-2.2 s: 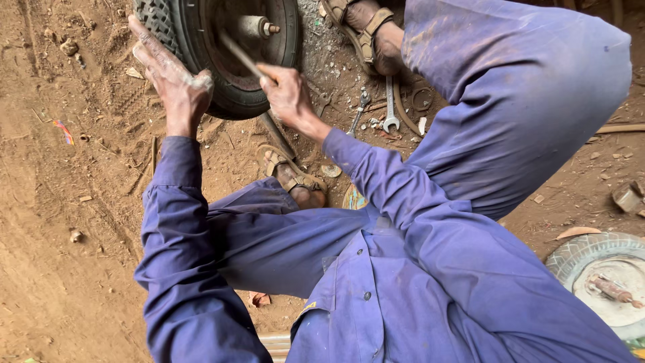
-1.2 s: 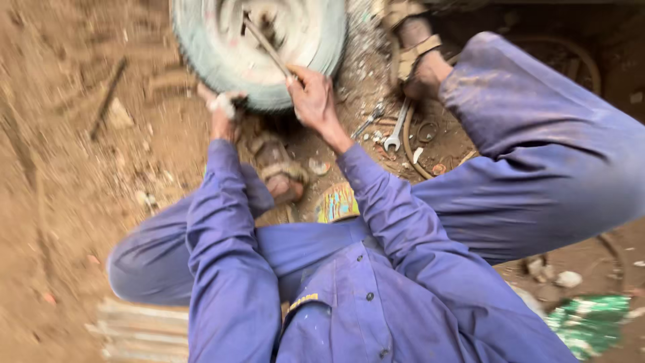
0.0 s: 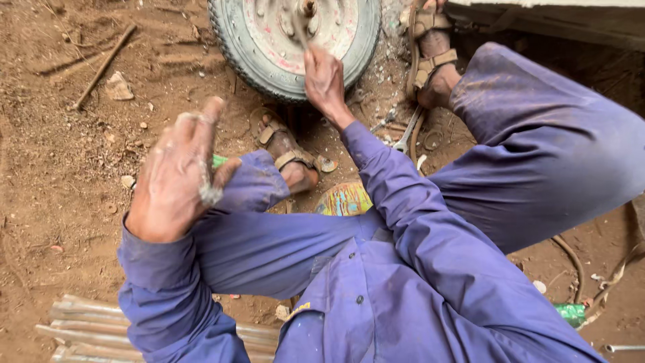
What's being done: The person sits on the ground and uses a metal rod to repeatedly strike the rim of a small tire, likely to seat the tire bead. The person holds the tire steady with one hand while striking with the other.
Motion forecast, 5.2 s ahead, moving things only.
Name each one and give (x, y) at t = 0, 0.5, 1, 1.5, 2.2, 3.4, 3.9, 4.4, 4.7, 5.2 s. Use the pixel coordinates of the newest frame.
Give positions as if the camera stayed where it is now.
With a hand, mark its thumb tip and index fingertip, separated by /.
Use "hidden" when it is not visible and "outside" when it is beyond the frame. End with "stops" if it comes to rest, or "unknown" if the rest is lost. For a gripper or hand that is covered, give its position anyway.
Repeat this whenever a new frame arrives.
metal rod with T-shaped head: (300, 32) (308, 31) (296, 18) (299, 18) (288, 27) (295, 44) (299, 88) (302, 64) (305, 11) (283, 19)
left hand: (231, 167)/(215, 103) (238, 163)/(220, 97) (242, 166)/(224, 101) (244, 166)/(225, 102) (235, 168)/(215, 106) (233, 168)/(214, 103) (232, 167)/(211, 100) (231, 171)/(214, 107) (239, 170)/(225, 111) (253, 169)/(259, 132)
right hand: (308, 53)/(301, 43) (310, 49)/(305, 48) (312, 38)/(306, 39) (309, 35)/(303, 36) (310, 51)/(305, 44) (315, 63)/(316, 76) (322, 94)/(327, 100) (318, 80)/(320, 88) (318, 30)/(311, 34) (301, 54)/(294, 55)

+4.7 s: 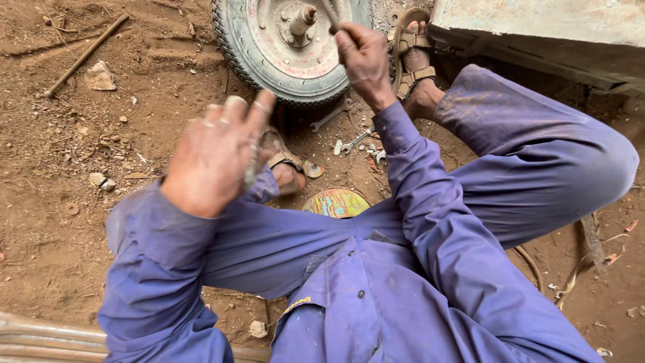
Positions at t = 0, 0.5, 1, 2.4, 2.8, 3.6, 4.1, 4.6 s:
metal rod with T-shaped head: (331, 14) (301, 19) outside (296, 16) outside outside (357, 17) outside
left hand: (266, 152)/(262, 91) (282, 151)/(295, 115) (282, 154)/(295, 108) (281, 152)/(295, 101) (279, 153)/(293, 105) (276, 171)/(287, 109) (275, 195)/(283, 108) (281, 195)/(288, 107)
right hand: (341, 33)/(332, 37) (314, 55)/(306, 55) (320, 21)/(309, 25) (309, 39)/(305, 50) (359, 4)/(363, 12) (384, 9)/(384, 20) (382, 22)/(383, 36) (385, 14)/(385, 32)

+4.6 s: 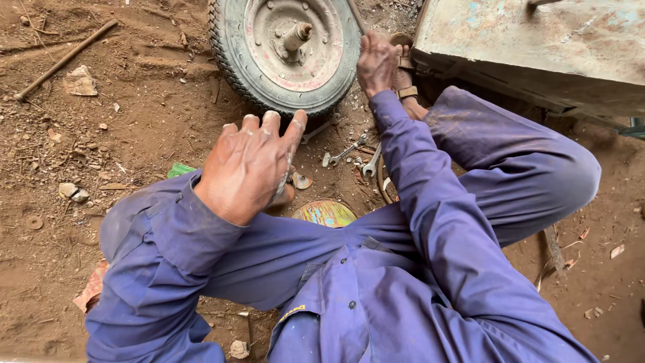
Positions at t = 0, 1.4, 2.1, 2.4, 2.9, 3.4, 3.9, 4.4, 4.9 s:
metal rod with T-shaped head: (357, 17) (346, 46) (359, 17) (360, 20) (347, 32) (338, 17) (339, 61) (349, 18) (327, 21)
right hand: (369, 38)/(368, 54) (380, 50)/(375, 64) (373, 30)/(374, 38) (376, 32)/(378, 45) (369, 39)/(372, 55) (358, 35)/(363, 47) (364, 47)/(368, 64) (367, 34)/(366, 49) (345, 26)/(350, 38)

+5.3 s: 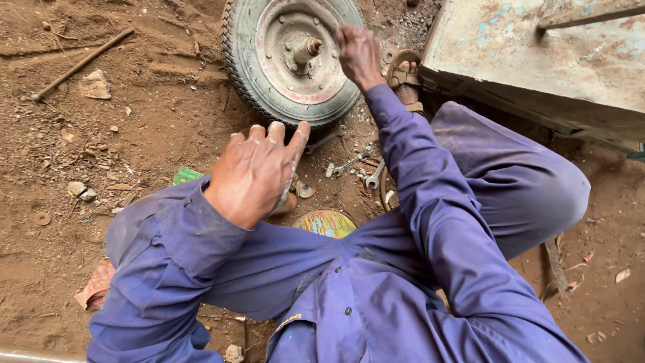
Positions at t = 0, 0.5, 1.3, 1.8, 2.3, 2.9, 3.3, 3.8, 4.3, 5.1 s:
metal rod with T-shaped head: (326, 20) (324, 10) (344, 12) (348, 5) (349, 5) (293, 50) (301, 63) (314, 44) (342, 71) (329, 84)
left hand: (284, 198)/(302, 127) (288, 196)/(302, 126) (283, 195)/(292, 120) (281, 188)/(290, 120) (279, 166)/(293, 122) (284, 177)/(291, 124) (253, 141)/(239, 77) (260, 143)/(254, 83) (260, 149)/(256, 92) (260, 142)/(267, 98)
right hand: (340, 27)/(341, 32) (335, 24)/(343, 34) (353, 25)/(344, 33) (353, 19)/(347, 5) (355, 23)/(352, 8) (321, 49)/(311, 48) (319, 68)/(312, 63) (343, 53)/(336, 48) (361, 77)/(361, 77) (350, 88)/(346, 93)

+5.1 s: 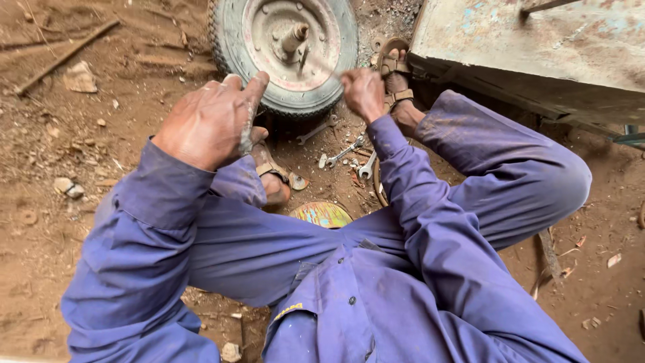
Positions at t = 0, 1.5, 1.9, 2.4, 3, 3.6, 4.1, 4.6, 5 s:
metal rod with T-shaped head: (326, 68) (313, 70) (318, 64) (357, 42) (344, 59) (368, 15) (352, 39) (356, 40) (356, 35)
left hand: (255, 118)/(261, 71) (261, 127)/(259, 69) (264, 126)/(264, 68) (258, 127)/(253, 67) (258, 128)/(257, 67) (257, 129)/(259, 65) (262, 130)/(264, 70) (259, 129)/(262, 73) (242, 111)/(260, 74)
right hand: (347, 72)/(344, 77) (338, 82)/(335, 81) (336, 80)/(333, 79) (367, 60)/(363, 71) (361, 67)/(365, 68) (384, 32)/(378, 40) (378, 42)/(378, 55) (392, 44)/(382, 52) (386, 40)/(381, 48)

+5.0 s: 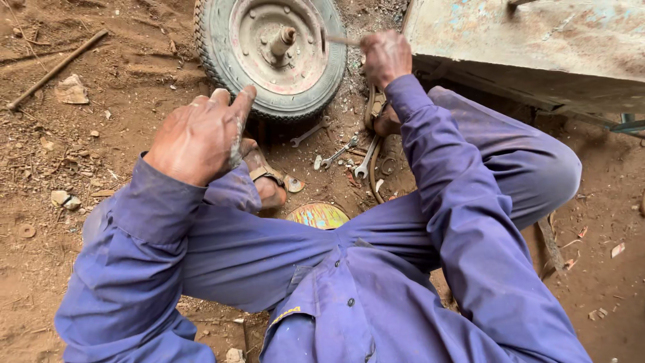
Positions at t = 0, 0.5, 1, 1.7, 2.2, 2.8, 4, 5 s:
small wheel with tire and axle: (271, 49) (271, 49) (271, 49) (271, 49) (271, 49) (271, 49) (271, 49) (359, 29)
metal rod with T-shaped head: (344, 39) (343, 49) (368, 10) (363, 8) (350, 30) (342, 39) outside (551, 32)
left hand: (231, 121)/(247, 84) (249, 140)/(249, 84) (251, 142)/(251, 85) (249, 142)/(249, 85) (250, 141)/(248, 85) (247, 137)/(249, 84) (213, 61)/(185, 33) (330, 110)/(353, 102)
right hand: (373, 43)/(369, 51) (374, 45)/(368, 57) (373, 18)/(375, 26) (377, 19)/(375, 37) (374, 33)/(375, 42) (373, 39)/(373, 55) (422, 1)/(422, 2) (580, 48)/(585, 39)

